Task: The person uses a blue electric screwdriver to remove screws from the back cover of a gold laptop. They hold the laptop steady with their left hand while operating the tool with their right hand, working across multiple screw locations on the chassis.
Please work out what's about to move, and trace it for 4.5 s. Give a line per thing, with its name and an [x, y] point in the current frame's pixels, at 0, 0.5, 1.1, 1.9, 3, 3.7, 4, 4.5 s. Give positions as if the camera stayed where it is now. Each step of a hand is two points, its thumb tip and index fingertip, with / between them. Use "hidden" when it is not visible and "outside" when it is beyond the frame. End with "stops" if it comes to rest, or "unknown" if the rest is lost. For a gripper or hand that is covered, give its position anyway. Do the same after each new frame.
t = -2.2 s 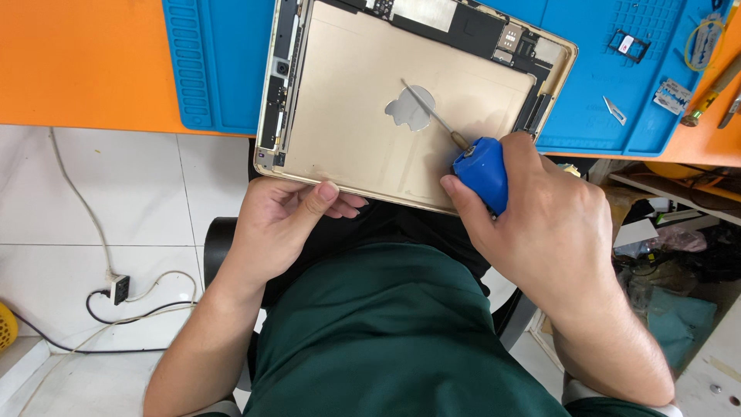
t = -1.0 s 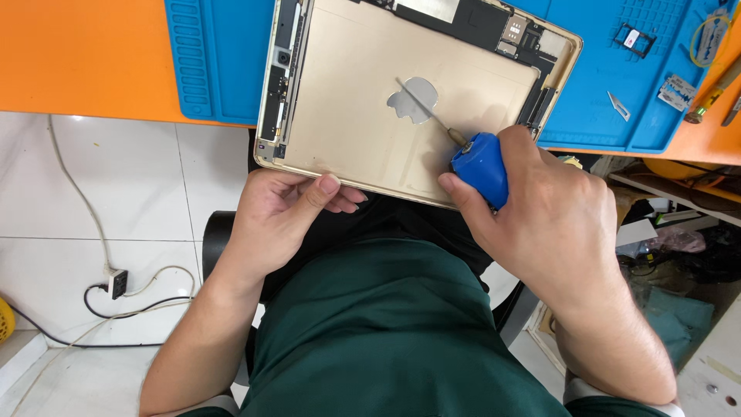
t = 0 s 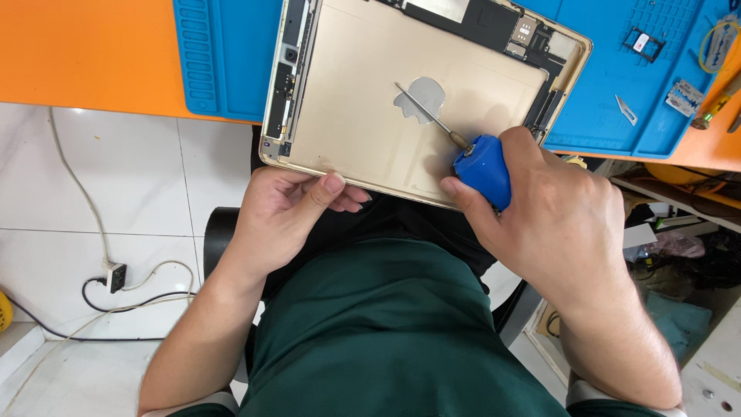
gold tablet back housing: [421, 97] [421, 97] [423, 93] [423, 93] [418, 93] [367, 194] [366, 176] [357, 179]
blue electric screwdriver: [486, 170] [484, 172] [497, 174] [415, 292] [630, 240] [439, 199] [418, 163] [417, 162]
left hand: [340, 182]/[359, 191] [341, 183]/[359, 186] [359, 235]/[372, 226] [2, 291]/[137, 209] [391, 189]/[391, 211] [298, 149]/[303, 203] [244, 144]/[316, 172] [209, 232]/[289, 180]
right hand: [448, 188]/[514, 172] [448, 191]/[513, 173] [455, 198]/[518, 162] [402, 353]/[389, 268] [641, 299]/[570, 225] [408, 227]/[441, 170] [385, 179]/[440, 166] [390, 183]/[439, 159]

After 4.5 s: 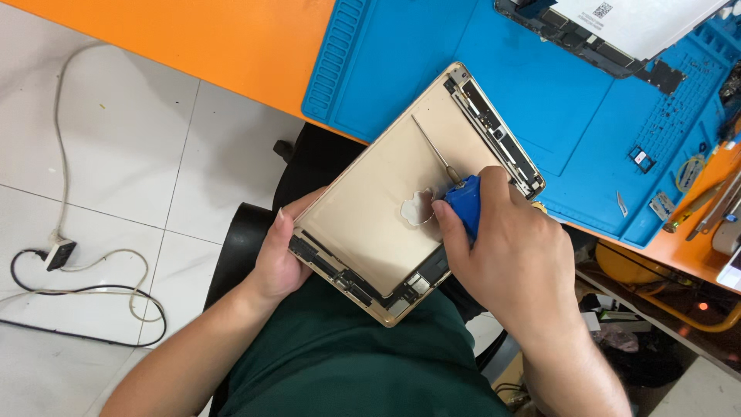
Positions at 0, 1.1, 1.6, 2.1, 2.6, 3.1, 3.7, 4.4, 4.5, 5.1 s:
blue electric screwdriver: [465, 203] [453, 213] [451, 211] [450, 211] [451, 210] [451, 211] [456, 205] [460, 203] [460, 203] [455, 208]
left hand: [283, 217]/[352, 191] [286, 203]/[358, 191] stops
right hand: [439, 215]/[483, 204] [426, 229]/[470, 210] [425, 228]/[470, 211] [423, 229]/[470, 213] [425, 225]/[470, 209] [425, 228]/[472, 216] [428, 218]/[474, 205] [430, 216]/[477, 201] [430, 215]/[475, 201] [427, 223]/[472, 206]

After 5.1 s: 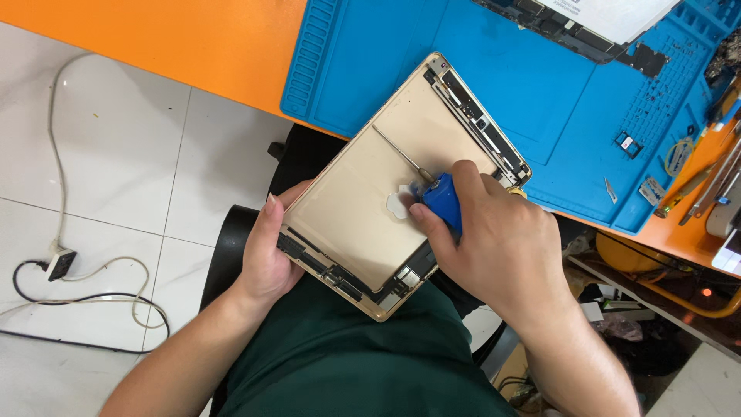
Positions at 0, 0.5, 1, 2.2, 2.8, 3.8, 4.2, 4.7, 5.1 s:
gold tablet back housing: [401, 198] [400, 196] [401, 190] [436, 135] [436, 135] [417, 128] [418, 128] [424, 131] [427, 133]
blue electric screwdriver: [442, 200] [437, 203] [463, 206] [554, 265] [489, 312] [445, 117] stops
left hand: [274, 200]/[340, 187] [274, 199]/[339, 185] [299, 195]/[322, 174] [421, 88]/[427, 79] [370, 280]/[328, 310] [322, 214]/[324, 172] [321, 214]/[324, 173] [322, 215]/[323, 175] [324, 215]/[322, 180]
right hand: [414, 217]/[459, 198] [412, 220]/[457, 204] [432, 230]/[466, 191] [533, 289]/[530, 241] [465, 360]/[445, 282] [415, 136]/[467, 110] [413, 135]/[466, 108] [413, 140]/[464, 115] [411, 138]/[460, 112]

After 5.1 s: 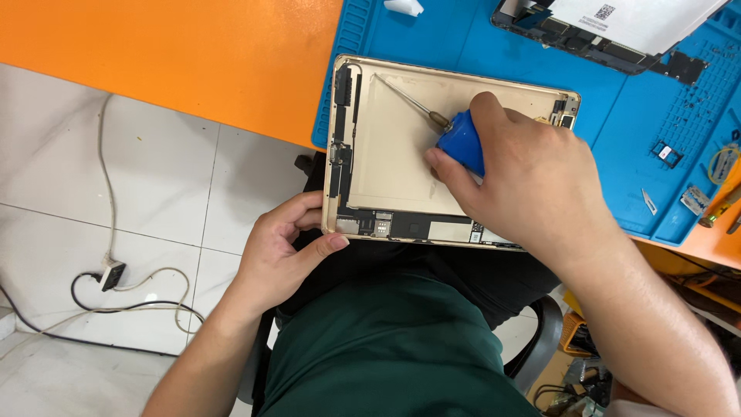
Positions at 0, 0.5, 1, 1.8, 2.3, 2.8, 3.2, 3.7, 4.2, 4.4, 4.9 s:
gold tablet back housing: [447, 156] [446, 157] [445, 157] [447, 158] [456, 172] stops
left hand: [348, 241]/[346, 207] [347, 242]/[345, 207] [346, 241]/[345, 205] [332, 255]/[329, 202] unknown
right hand: [431, 164]/[480, 136] [428, 164]/[475, 135] [429, 161]/[478, 134] [433, 166]/[480, 142] [447, 163]/[489, 137] [440, 167]/[479, 145] stops

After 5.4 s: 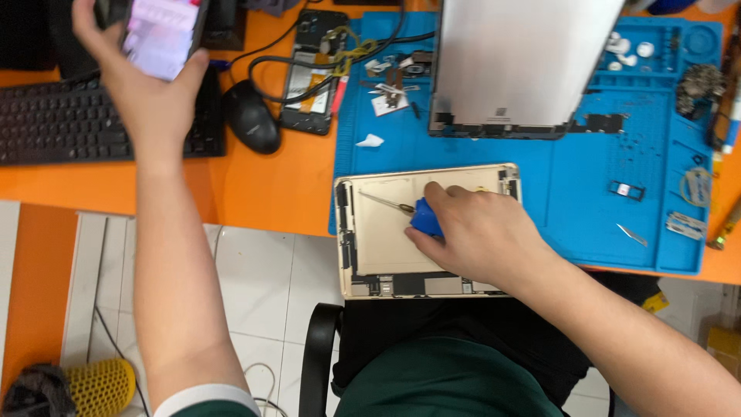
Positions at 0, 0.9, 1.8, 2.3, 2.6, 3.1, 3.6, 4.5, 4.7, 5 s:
blue electric screwdriver: [427, 217] [430, 220] [431, 220] [427, 220] [435, 220] [480, 223] [453, 233] [443, 222] stops
smartphone with lit screen: [163, 23] [176, 31] [176, 32] [172, 26] hidden hidden hidden hidden hidden hidden
left hand: [198, 60]/[93, 3] [209, 35]/[151, 2] [209, 37]/[144, 6] [212, 39]/[145, 3] unknown
right hand: [409, 237]/[436, 212] [411, 240]/[442, 218] [412, 240]/[443, 218] [408, 239]/[438, 217] [415, 241]/[443, 219] [450, 239]/[478, 205] [427, 255]/[456, 220] [425, 240]/[457, 214] [426, 243]/[454, 213] [428, 247]/[454, 216]

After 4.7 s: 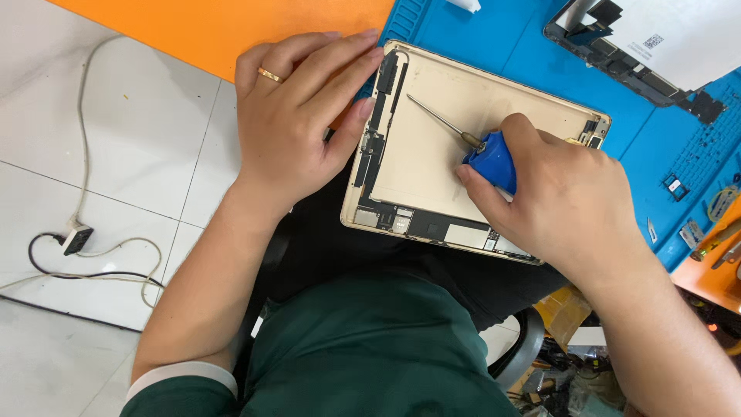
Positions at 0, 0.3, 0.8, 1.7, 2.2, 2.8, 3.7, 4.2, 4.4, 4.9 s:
blue electric screwdriver: [494, 161] [493, 166] [490, 175] [486, 180] stops
left hand: [372, 97]/[381, 59] [372, 97]/[381, 59] [369, 92]/[391, 61] [362, 88]/[389, 64] stops
right hand: [464, 179]/[510, 153] [463, 185]/[508, 157] [461, 195]/[508, 173] [460, 199]/[508, 177] [458, 198]/[506, 176] [458, 202]/[504, 185] [461, 204]/[504, 183] [458, 198]/[507, 177] [457, 200]/[499, 174] [457, 197]/[501, 172]

